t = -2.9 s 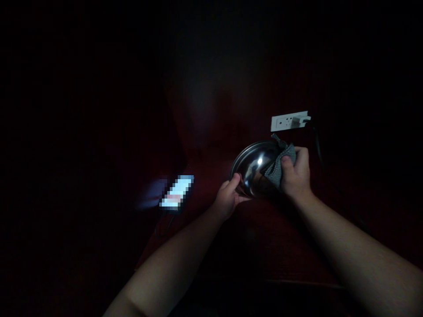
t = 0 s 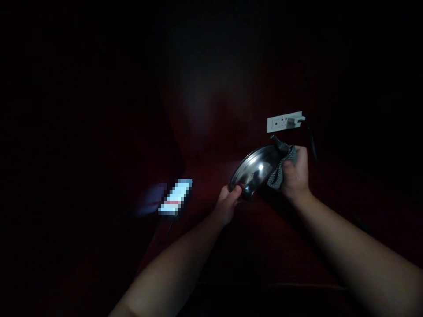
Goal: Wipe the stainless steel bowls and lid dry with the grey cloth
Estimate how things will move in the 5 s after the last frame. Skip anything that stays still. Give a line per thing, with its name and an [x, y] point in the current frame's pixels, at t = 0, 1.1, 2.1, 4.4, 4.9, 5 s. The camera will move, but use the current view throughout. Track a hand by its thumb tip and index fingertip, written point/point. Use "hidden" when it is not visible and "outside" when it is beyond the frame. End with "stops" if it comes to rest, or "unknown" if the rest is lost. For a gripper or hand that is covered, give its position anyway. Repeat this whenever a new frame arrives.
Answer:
grey cloth: [280, 165] [282, 166] [270, 165] hidden hidden [278, 169]
left hand: [238, 187]/[241, 186] [251, 191]/[255, 193] [255, 181]/[257, 186] [256, 186]/[255, 193] stops
right hand: [284, 163]/[285, 152] [282, 166]/[284, 150] [268, 176]/[279, 145] unknown

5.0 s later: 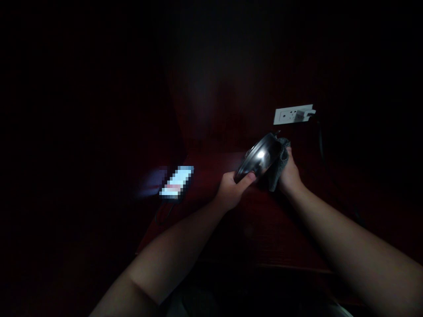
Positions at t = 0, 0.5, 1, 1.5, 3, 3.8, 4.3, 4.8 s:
grey cloth: [280, 162] [283, 161] [286, 159] [287, 159] [284, 158] [285, 157] stops
left hand: [254, 175]/[254, 181] [255, 175]/[257, 179] [250, 176]/[254, 177] [254, 180]/[255, 180] [252, 175]/[256, 179] [243, 173]/[254, 183] [238, 171]/[243, 175] [241, 171]/[246, 175]
right hand: [288, 148]/[271, 148] [296, 148]/[276, 148] [298, 149]/[282, 162] [299, 149]/[279, 152] [287, 158]/[285, 143] unknown

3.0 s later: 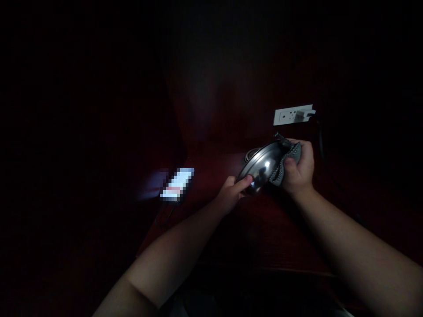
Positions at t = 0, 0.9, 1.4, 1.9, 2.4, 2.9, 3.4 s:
left hand: [252, 176]/[257, 181] [243, 175]/[255, 185] [238, 172]/[244, 177] [242, 173]/[247, 177] [250, 174]/[252, 172] [251, 175]/[255, 180] [242, 170]/[248, 177]

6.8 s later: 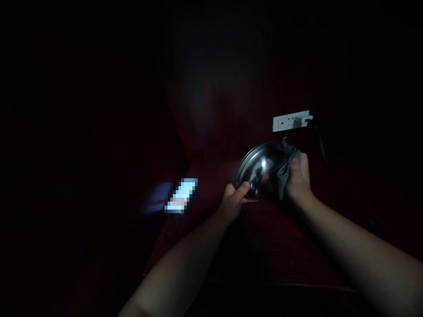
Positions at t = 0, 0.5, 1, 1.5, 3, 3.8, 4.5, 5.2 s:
left hand: [249, 181]/[253, 184] [246, 180]/[250, 184] [234, 173]/[248, 175] [240, 175]/[247, 178] [244, 180]/[246, 182] [245, 180]/[248, 182] stops

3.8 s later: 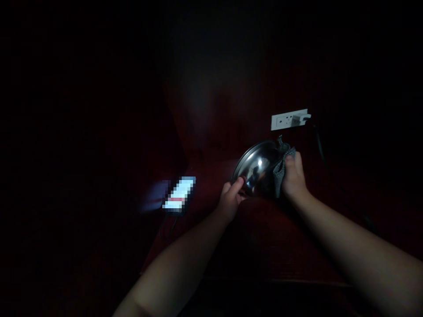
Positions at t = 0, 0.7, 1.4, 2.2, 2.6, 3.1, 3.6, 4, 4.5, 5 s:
grey cloth: [282, 165] [282, 165] [283, 164] [285, 164] [291, 162] [290, 162] stops
left hand: [242, 177]/[246, 179] [243, 177]/[247, 179] [243, 178]/[248, 179] [246, 179]/[252, 182] [250, 179]/[253, 180] [248, 181]/[252, 184] stops
right hand: [287, 156]/[283, 157] [288, 155]/[281, 157] [288, 155]/[282, 157] [292, 154]/[284, 156] [298, 154]/[291, 152] [297, 156]/[291, 154] [296, 155]/[289, 153] [296, 154]/[288, 152] [294, 154]/[286, 152] [294, 153]/[284, 153]

